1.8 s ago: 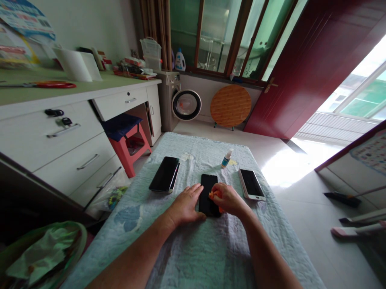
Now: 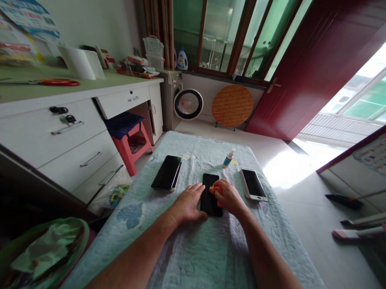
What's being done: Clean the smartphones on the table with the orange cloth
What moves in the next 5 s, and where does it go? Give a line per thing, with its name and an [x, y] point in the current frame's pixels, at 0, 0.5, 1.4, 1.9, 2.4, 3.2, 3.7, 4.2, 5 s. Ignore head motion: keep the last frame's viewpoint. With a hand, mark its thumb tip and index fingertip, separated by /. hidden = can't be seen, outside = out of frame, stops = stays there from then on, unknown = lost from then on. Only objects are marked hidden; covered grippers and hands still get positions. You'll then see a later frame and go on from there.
orange cloth: [216, 190] [212, 192] [212, 205] [214, 203] [214, 202] [214, 201] [220, 208] [214, 197] [213, 187]
right hand: [216, 191]/[213, 191] [213, 194]/[209, 194] [216, 206]/[209, 207] [213, 202]/[210, 203] [212, 201]/[210, 201] [211, 200]/[210, 201] [219, 209]/[215, 210] [214, 196]/[213, 197] [217, 189]/[211, 189]

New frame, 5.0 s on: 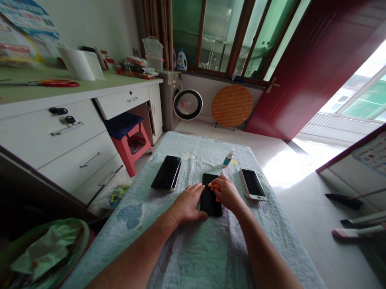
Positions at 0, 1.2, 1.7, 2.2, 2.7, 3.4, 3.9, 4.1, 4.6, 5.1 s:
orange cloth: [213, 187] [217, 181] [208, 174] [212, 175] [207, 173] [204, 195] [212, 195] [212, 180] [216, 208] [204, 213]
left hand: [206, 217]/[207, 187] [205, 217]/[206, 187] [207, 218]/[209, 188] [208, 217]/[207, 188] [207, 218]/[209, 189] [205, 218]/[203, 183] [207, 217]/[208, 189] [207, 218]/[208, 189] [203, 217]/[207, 188] [202, 202]/[206, 188]
right hand: [217, 189]/[211, 189] [220, 180]/[217, 181] [210, 173]/[207, 176] [214, 174]/[211, 178] [208, 173]/[206, 177] [205, 194]/[202, 200] [212, 189]/[207, 192] [213, 179]/[209, 180] [217, 207]/[210, 208] [205, 214]/[203, 214]

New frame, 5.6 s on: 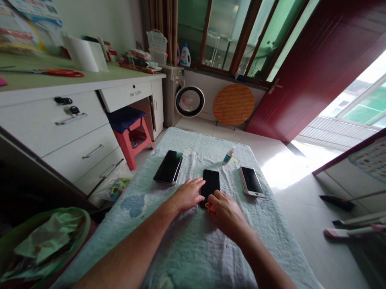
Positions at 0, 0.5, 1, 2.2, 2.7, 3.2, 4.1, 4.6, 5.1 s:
orange cloth: [210, 207] [211, 210] [225, 212] [221, 183] [225, 207] [221, 176] [224, 199] [218, 168] [206, 166]
left hand: [202, 198]/[206, 182] [203, 198]/[206, 182] [203, 199]/[206, 182] [206, 209]/[207, 183] stops
right hand: [211, 205]/[210, 209] [213, 206]/[212, 210] [225, 206]/[224, 208] [223, 178]/[221, 177] [226, 199]/[223, 198] [223, 171]/[223, 170] [225, 195]/[222, 194] [218, 167]/[217, 168] [209, 165]/[206, 164]

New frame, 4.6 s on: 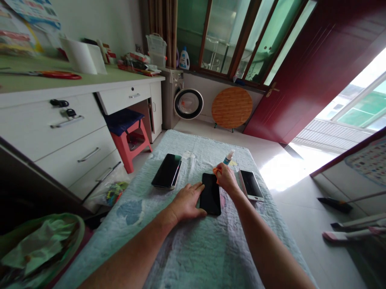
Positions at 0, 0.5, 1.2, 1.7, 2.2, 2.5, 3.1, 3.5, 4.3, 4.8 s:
orange cloth: [217, 172] [206, 169] [214, 171] [202, 171] [202, 179] [201, 194] [200, 170] [202, 180] [216, 182] [209, 183]
left hand: [205, 215]/[205, 186] [206, 215]/[205, 187] [206, 215]/[206, 187] [206, 215]/[206, 188] [206, 215]/[203, 175] [204, 215]/[202, 175] [205, 215]/[201, 175] [205, 215]/[202, 174] [205, 212]/[204, 180] [206, 213]/[207, 187]
right hand: [218, 171]/[216, 172] [208, 169]/[205, 167] [214, 170]/[213, 170] [204, 171]/[200, 172] [202, 182]/[199, 184] [199, 200]/[197, 199] [202, 175]/[201, 178] [201, 191]/[199, 192] [219, 186]/[213, 188] [212, 189]/[208, 190]

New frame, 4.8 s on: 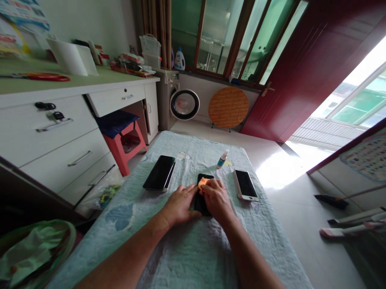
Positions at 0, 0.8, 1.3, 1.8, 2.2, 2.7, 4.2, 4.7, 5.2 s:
black smartphone: [205, 194] [205, 194] [205, 194] [205, 194] [203, 190] [195, 183] [199, 194] stops
orange cloth: [203, 185] [212, 183] [215, 206] [215, 201] [217, 195] [209, 196] [204, 190] [199, 190] [192, 204]
left hand: [199, 216]/[201, 189] [199, 215]/[200, 188] [199, 215]/[200, 189] [201, 216]/[202, 191] [208, 215]/[205, 190] [191, 194]/[191, 174] [194, 214]/[195, 191] [191, 214]/[194, 190] [190, 213]/[195, 190]
right hand: [206, 191]/[201, 192] [213, 187]/[211, 189] [216, 202]/[216, 212] [216, 195]/[215, 200] [217, 189]/[214, 190] [210, 191]/[209, 193] [205, 192]/[201, 195] [199, 192]/[196, 197] [194, 206]/[191, 212]

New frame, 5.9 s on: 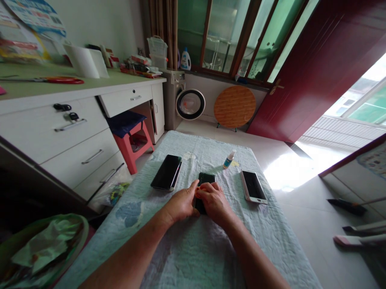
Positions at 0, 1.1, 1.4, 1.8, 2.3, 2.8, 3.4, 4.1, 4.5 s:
orange cloth: [198, 191] [196, 206] [200, 217] [200, 213] [200, 213] [211, 212] [220, 209] [217, 196] [220, 210]
left hand: [196, 214]/[199, 181] [194, 213]/[203, 189] [194, 200]/[201, 188] [198, 201]/[200, 185] [199, 202]/[201, 186] [198, 204]/[201, 186] [201, 212]/[201, 186] stops
right hand: [198, 197]/[195, 199] [198, 205]/[195, 208] [198, 215]/[197, 219] [198, 211]/[199, 211] [201, 209]/[201, 211] [213, 209]/[213, 213] [220, 202]/[218, 208] [218, 191]/[216, 198] [218, 203]/[219, 212]

